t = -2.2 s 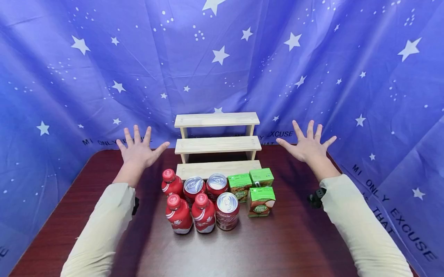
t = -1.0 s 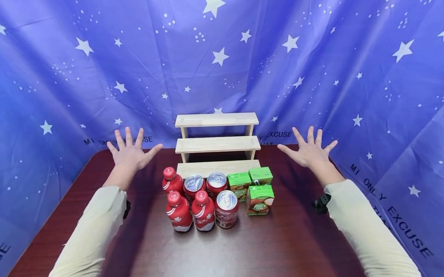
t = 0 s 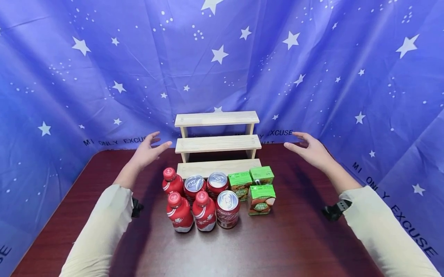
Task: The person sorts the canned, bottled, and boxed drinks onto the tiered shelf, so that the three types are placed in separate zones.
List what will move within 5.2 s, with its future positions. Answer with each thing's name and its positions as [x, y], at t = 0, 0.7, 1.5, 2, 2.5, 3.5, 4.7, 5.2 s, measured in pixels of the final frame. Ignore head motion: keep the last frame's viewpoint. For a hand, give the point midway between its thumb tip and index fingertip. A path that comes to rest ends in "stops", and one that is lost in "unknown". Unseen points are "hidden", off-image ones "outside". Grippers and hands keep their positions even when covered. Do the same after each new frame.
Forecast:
green juice box with red lychee picture: [262, 200] [262, 200] [262, 200] [262, 200] [261, 200] [267, 194] [256, 145] [240, 127]
left hand: [166, 136] [177, 143] [182, 146] stops
right hand: [293, 137] [283, 161] [275, 182] [270, 191] [267, 194] [278, 186] [266, 132] [249, 114]

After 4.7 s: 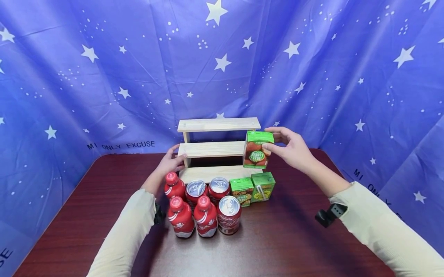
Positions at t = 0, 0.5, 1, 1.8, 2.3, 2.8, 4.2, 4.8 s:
green juice box with red lychee picture: [258, 150] [242, 132] [225, 121] [212, 114] [207, 113] stops
right hand: [268, 137] [251, 120] [233, 107] [218, 100] [213, 100] [213, 102] [214, 104] [224, 110]

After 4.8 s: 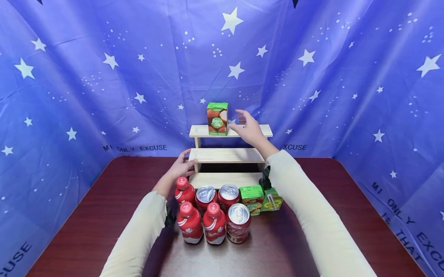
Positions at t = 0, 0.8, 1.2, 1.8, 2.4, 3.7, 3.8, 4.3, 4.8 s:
green drink box with yellow flowers and straw: [271, 199] [271, 199] [271, 199] [271, 199] [271, 199] [275, 199] [275, 199] [289, 187] [292, 174]
right hand: [236, 116] [247, 135] [256, 145] [272, 168] [285, 186] [283, 195] [285, 194] [304, 184] [310, 171]

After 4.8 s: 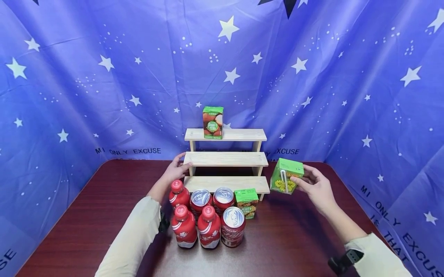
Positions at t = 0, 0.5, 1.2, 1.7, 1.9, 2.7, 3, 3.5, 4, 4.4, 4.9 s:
green drink box with yellow flowers and straw: [287, 176] [282, 160] [276, 142] [265, 135] [262, 131] [245, 126] [241, 124] [237, 123] stops
right hand: [302, 174] [296, 156] [288, 136] [276, 127] [273, 124] [254, 117] [250, 117] [246, 116] stops

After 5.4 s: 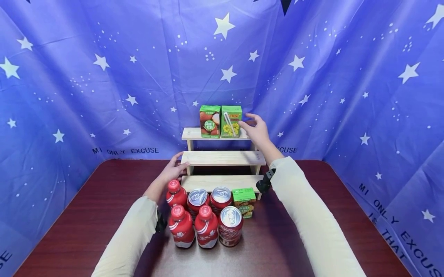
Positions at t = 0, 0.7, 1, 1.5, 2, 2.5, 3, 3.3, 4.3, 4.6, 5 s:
green juice box with pineapple picture: [243, 202] [243, 202] [243, 202] [243, 202] [243, 202] [243, 202] [243, 202] [244, 203] [250, 204] [257, 203] [263, 198]
right hand: [246, 117] [253, 131] [253, 138] [255, 149] [255, 169] [256, 190] [256, 200] [253, 201] [259, 200] [265, 198] [273, 194]

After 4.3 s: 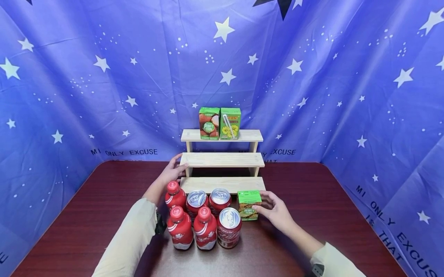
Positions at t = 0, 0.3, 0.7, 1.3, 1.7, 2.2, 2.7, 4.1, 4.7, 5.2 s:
green juice box with pineapple picture: [249, 205] [255, 204] [261, 199] [272, 182] [274, 173] [272, 160] [268, 152] [257, 126] [253, 125] [252, 124]
right hand: [258, 201] [264, 200] [272, 195] [284, 179] [284, 169] [283, 154] [280, 146] [267, 119] [263, 118] [262, 117]

